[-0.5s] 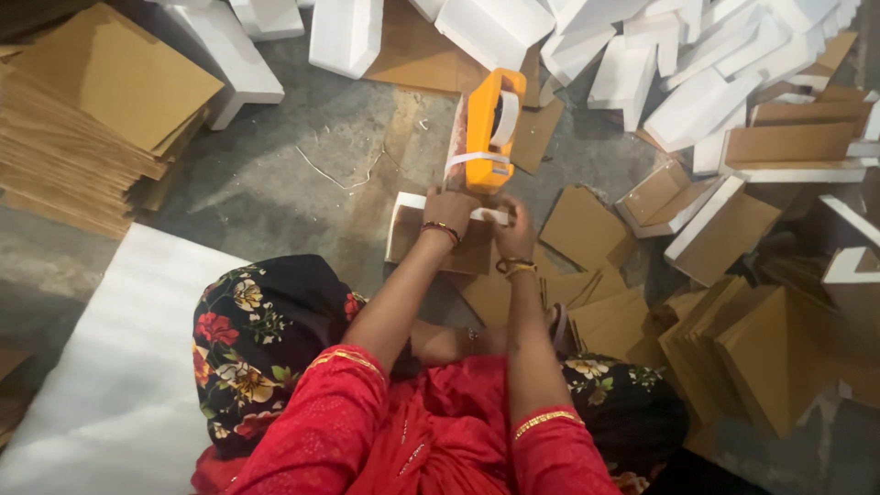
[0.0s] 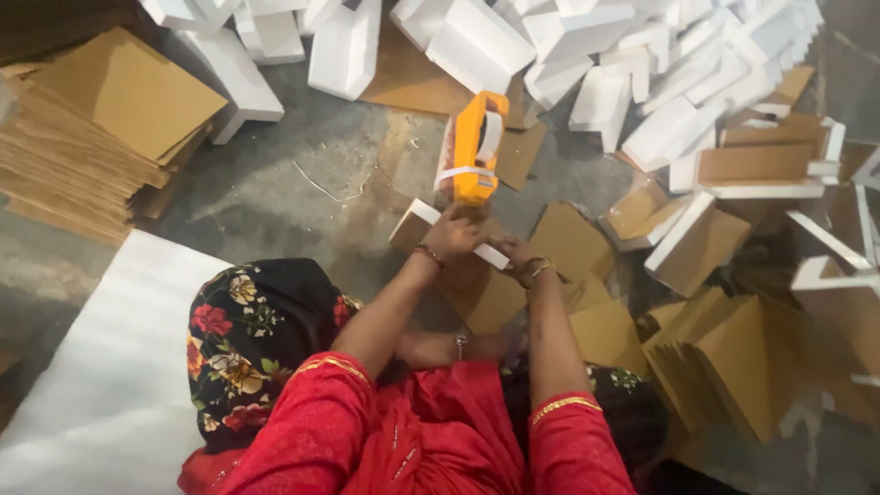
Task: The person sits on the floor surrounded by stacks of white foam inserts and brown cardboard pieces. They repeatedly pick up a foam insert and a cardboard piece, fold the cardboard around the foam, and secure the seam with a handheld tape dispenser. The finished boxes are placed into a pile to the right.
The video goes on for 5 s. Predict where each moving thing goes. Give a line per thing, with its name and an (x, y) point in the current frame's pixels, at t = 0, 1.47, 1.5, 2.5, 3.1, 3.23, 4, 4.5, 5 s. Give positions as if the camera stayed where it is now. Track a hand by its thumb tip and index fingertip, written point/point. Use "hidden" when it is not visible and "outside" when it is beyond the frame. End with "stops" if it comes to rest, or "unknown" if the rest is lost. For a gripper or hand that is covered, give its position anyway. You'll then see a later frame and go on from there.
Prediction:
flat brown cardboard piece: (484, 294) (478, 269) (479, 272) (444, 267) (436, 261) stops
white L-shaped foam insert: (344, 49) (344, 49) (344, 49) (344, 49) (344, 49) (345, 39) (330, 50) (363, 60) (363, 60)
white L-shaped foam insert: hidden hidden hidden hidden outside outside outside outside (475, 245)
left hand: (478, 236)/(481, 238) (436, 277)/(436, 256) (435, 278)/(435, 258) (401, 253)/(398, 253) (371, 111)/(357, 84) (372, 96)/(350, 66) (361, 131)/(346, 90) (344, 52)/(343, 31) (439, 208)/(469, 173)
right hand: (489, 243)/(487, 233) (477, 244)/(496, 228) (468, 249)/(488, 232) (427, 292)/(440, 249) (414, 289)/(429, 250) (413, 287)/(430, 247) (414, 288)/(430, 247) (418, 280)/(434, 242) (521, 219)/(488, 204)

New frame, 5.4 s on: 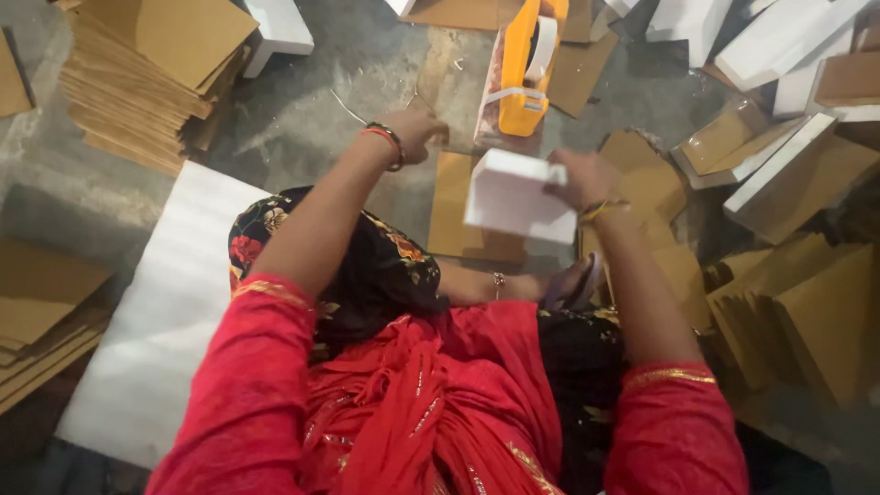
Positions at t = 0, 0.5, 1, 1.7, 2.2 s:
flat brown cardboard piece: (467, 209) (467, 209) (493, 187) (503, 189) (496, 201)
white L-shaped foam insert: (523, 197) (490, 228) (508, 218) (493, 234) (493, 244)
left hand: (418, 145)/(445, 138) (451, 175)/(456, 152) (466, 177)/(474, 157) (474, 183)/(485, 154) (469, 205)/(458, 203)
right hand: (546, 187)/(555, 162) (508, 222)/(512, 201) (531, 212)/(529, 190) (516, 231)/(508, 209) (506, 230)/(500, 187)

